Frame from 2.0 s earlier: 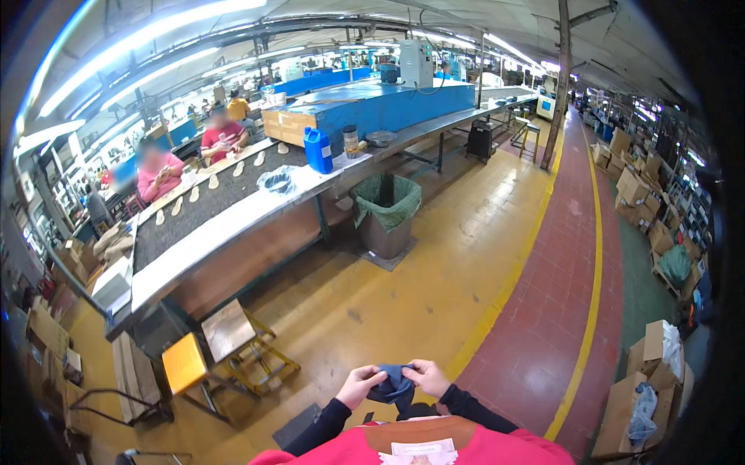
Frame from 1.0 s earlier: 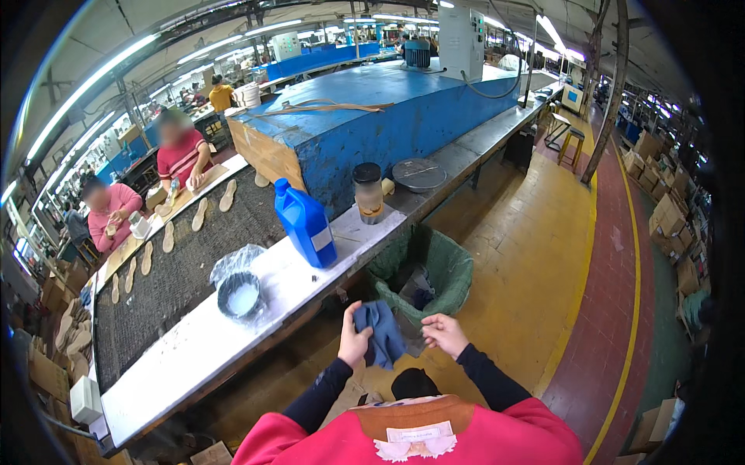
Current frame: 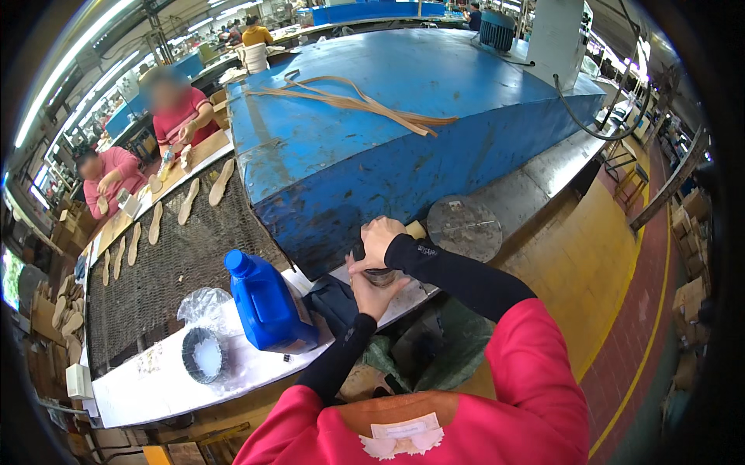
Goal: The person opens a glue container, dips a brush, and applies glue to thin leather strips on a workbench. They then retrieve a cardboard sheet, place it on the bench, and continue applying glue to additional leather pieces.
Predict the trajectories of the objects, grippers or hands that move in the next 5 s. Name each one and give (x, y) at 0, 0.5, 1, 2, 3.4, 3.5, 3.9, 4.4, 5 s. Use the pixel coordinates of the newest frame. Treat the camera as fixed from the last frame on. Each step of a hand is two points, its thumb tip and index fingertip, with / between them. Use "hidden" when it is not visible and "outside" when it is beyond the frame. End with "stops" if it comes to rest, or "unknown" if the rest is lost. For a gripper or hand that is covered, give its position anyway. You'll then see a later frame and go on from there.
clear plastic jar: (378, 273) (375, 265) (381, 264) (394, 281) (390, 266) (390, 266) (393, 268) (396, 268) (400, 260)
black jar lid: (370, 249) (372, 246) (427, 279) (417, 270) stops
wooden-handled glue brush: hidden hidden (388, 259) (397, 280) hidden hidden hidden hidden (416, 256)
left hand: (402, 279)/(356, 254) (397, 274)/(361, 249) (387, 293)/(349, 262) (404, 299)/(379, 259) (413, 288)/(386, 245) (414, 287)/(387, 245) (419, 286)/(394, 246) (423, 285)/(400, 246) (416, 286)/(389, 243)
right hand: (355, 271)/(375, 236) (390, 261)/(356, 231) (421, 291)/(438, 265) (422, 238)/(421, 232) (401, 270)/(404, 268) (402, 269)/(404, 268) (411, 273)/(411, 271) (416, 273)/(418, 271) (431, 249)/(431, 248)

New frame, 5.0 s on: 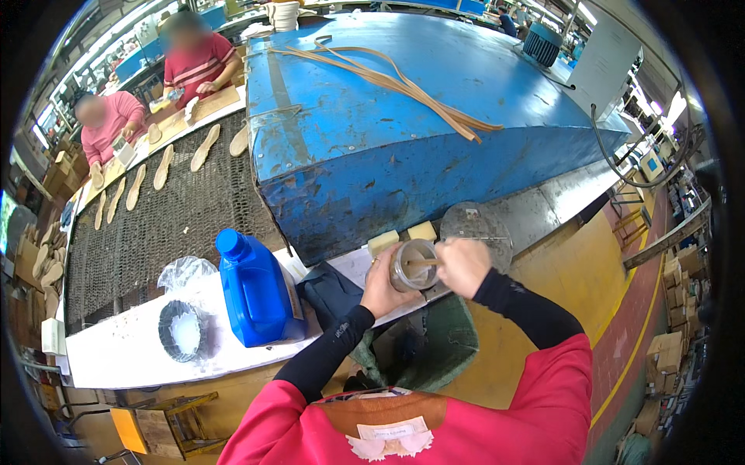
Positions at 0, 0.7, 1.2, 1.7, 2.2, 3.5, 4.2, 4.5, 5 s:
dark blue cloth: (331, 295) (331, 295) (331, 295) (333, 291) (360, 286) stops
clear plastic jar: (412, 267) (399, 248) (392, 252) stops
wooden-handled glue brush: (426, 263) (445, 248) (432, 250) (431, 251) (432, 255) (370, 302) (368, 320) (366, 322) (362, 319)
left hand: (421, 294)/(401, 244) (410, 277)/(389, 228) (376, 316)/(353, 290) (345, 313)/(341, 305) (351, 291)/(348, 285) (347, 297)/(352, 298) (364, 298)/(357, 299) (365, 299)/(357, 300) (362, 294)/(350, 296)
right hand: (446, 261)/(445, 259) (475, 255)/(476, 251) (452, 255)/(452, 253) (453, 268)/(453, 260) (457, 273)/(462, 269) (379, 320)/(380, 324) (369, 331)/(372, 334) (364, 333)/(369, 335) (366, 330)/(365, 337)

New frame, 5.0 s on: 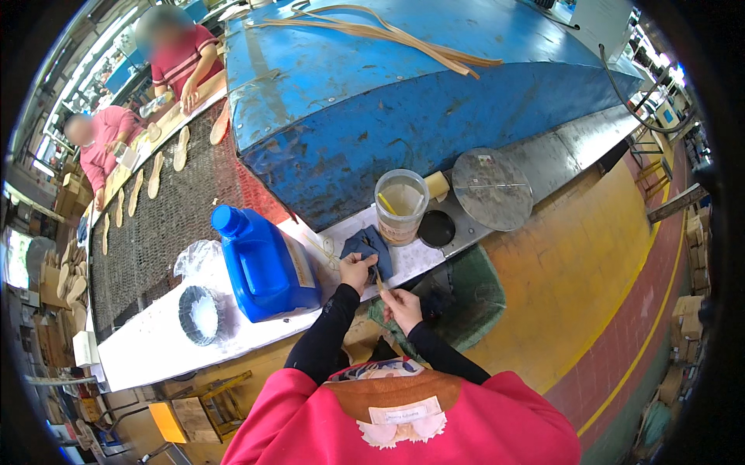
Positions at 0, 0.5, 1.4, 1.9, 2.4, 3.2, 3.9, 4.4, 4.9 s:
wooden-handled glue brush: (380, 281) (381, 279) (376, 266) (384, 277) (389, 282) (385, 264) (385, 282) (378, 277) (377, 275)
left hand: (377, 255)/(365, 258) (375, 253)/(366, 257) (362, 257)/(354, 251) (371, 252)/(368, 248) (372, 250)/(365, 247) (369, 254)/(360, 247) (379, 250)/(370, 247) (367, 247)/(359, 248) (365, 240)/(356, 246)
right hand: (383, 292)/(383, 300) (383, 289)/(380, 295) (387, 287)/(388, 282) (388, 293)/(390, 290) (399, 301)/(401, 297) (398, 286)/(399, 281) (385, 293)/(387, 288) (377, 292)/(381, 288) (384, 286)/(382, 287)

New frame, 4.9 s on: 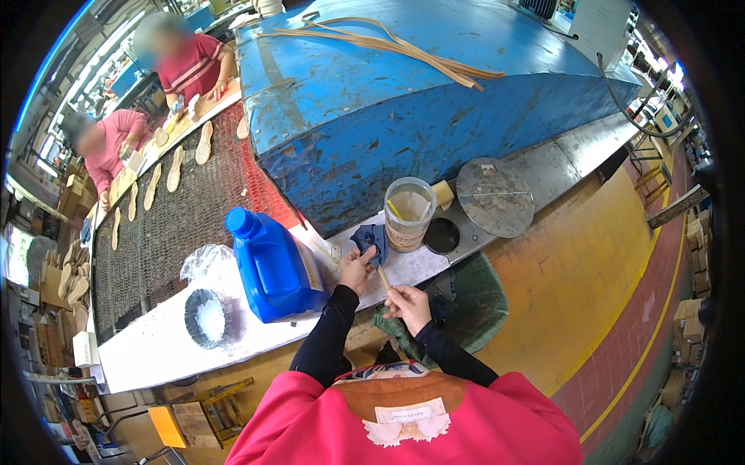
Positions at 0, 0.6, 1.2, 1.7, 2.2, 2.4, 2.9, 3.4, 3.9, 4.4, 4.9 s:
black jar lid: (441, 236) (441, 236) (441, 236) (441, 236) (441, 236) (441, 236) (441, 236) (441, 236) (441, 236) (440, 236) (454, 223)
wooden-handled glue brush: (384, 280) (384, 278) (394, 273) (388, 268) (390, 271) (393, 273) (386, 267) (404, 275) (425, 264) (360, 256) (354, 239)
left hand: (372, 246)/(363, 252) (370, 245)/(364, 245) (364, 241)/(353, 243) (366, 255)/(354, 250) (371, 247)/(367, 244) (373, 247)/(368, 244) (365, 248)/(358, 246) (370, 249)/(366, 245) (366, 248)/(362, 240) (368, 273)/(373, 269) (361, 263)/(365, 254)
right hand: (391, 291)/(388, 292) (394, 286)/(384, 295) (410, 296)/(404, 303) (398, 274)/(394, 284) (396, 280)/(395, 288) (403, 283)/(402, 292) (395, 281)/(400, 280) (417, 290)/(423, 289) (435, 283)/(424, 287) (429, 263)/(449, 239) (452, 245)/(464, 195)

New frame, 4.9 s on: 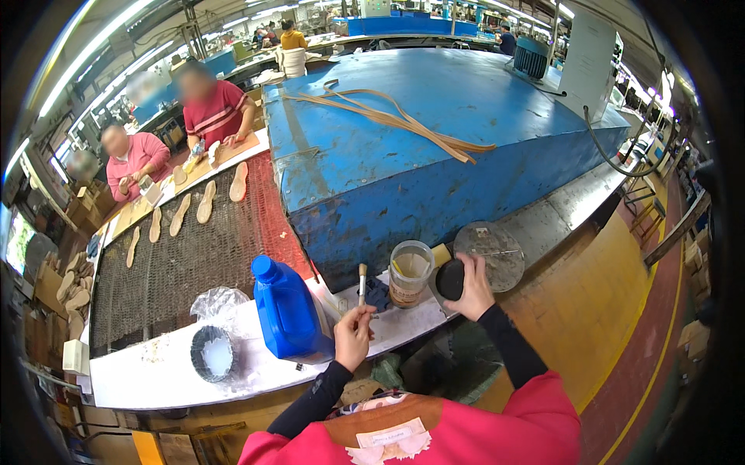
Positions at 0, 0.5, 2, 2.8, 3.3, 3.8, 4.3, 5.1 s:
clear plastic jar: (410, 273) (407, 274) hidden (404, 288) (404, 288) hidden hidden hidden
black jar lid: (451, 280) (411, 259) (413, 258) (413, 258) hidden hidden hidden hidden
wooden-handled glue brush: (362, 293) (375, 258) (166, 416) outside hidden hidden hidden (120, 459)
bunch of tan leather strips: (405, 122) (405, 122) (371, 111) (383, 49) hidden hidden (66, 395) (114, 384)
left hand: (367, 314)/(371, 306) (426, 290)/(389, 261) (183, 392)/(150, 402) outside outside outside outside (120, 452)/(121, 453)
right hand: (448, 300)/(459, 255) (423, 279)/(399, 236) (436, 140)/(440, 133) outside/(387, 14) unknown

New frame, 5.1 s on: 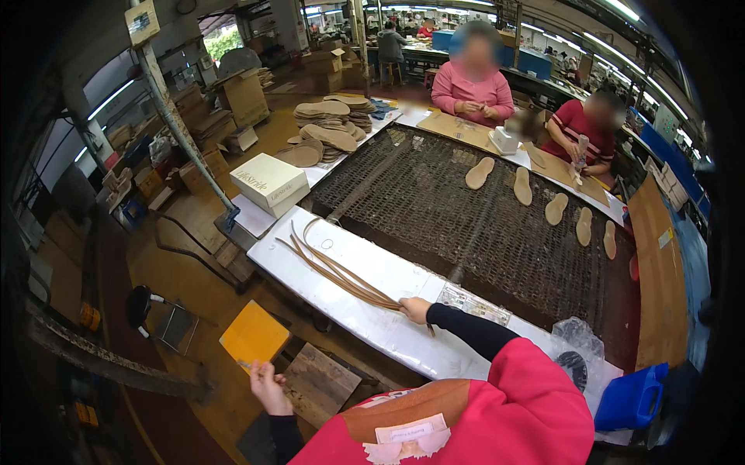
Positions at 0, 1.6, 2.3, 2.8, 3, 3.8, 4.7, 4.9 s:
wooden-handled glue brush: (250, 367) (506, 349) (508, 341) (528, 316) (537, 310) (510, 320) (502, 335) (501, 333)
bunch of tan leather strips: (347, 281) (379, 288) (379, 288) (379, 288) (379, 288) (379, 288) (359, 286) (352, 284)
left hand: (267, 366)/(258, 359) (472, 367)/(466, 354) (464, 351)/(461, 355) (465, 353)/(462, 355) (467, 352)/(465, 352) (450, 366)/(448, 365) (400, 313)/(404, 310) (389, 306)/(394, 303)
right hand: (399, 310)/(402, 308) (497, 366)/(500, 354) (504, 359)/(505, 350) (528, 339)/(522, 333) (536, 334)/(529, 327) (513, 337)/(512, 334) (506, 347)/(506, 345) (506, 348)/(506, 345)

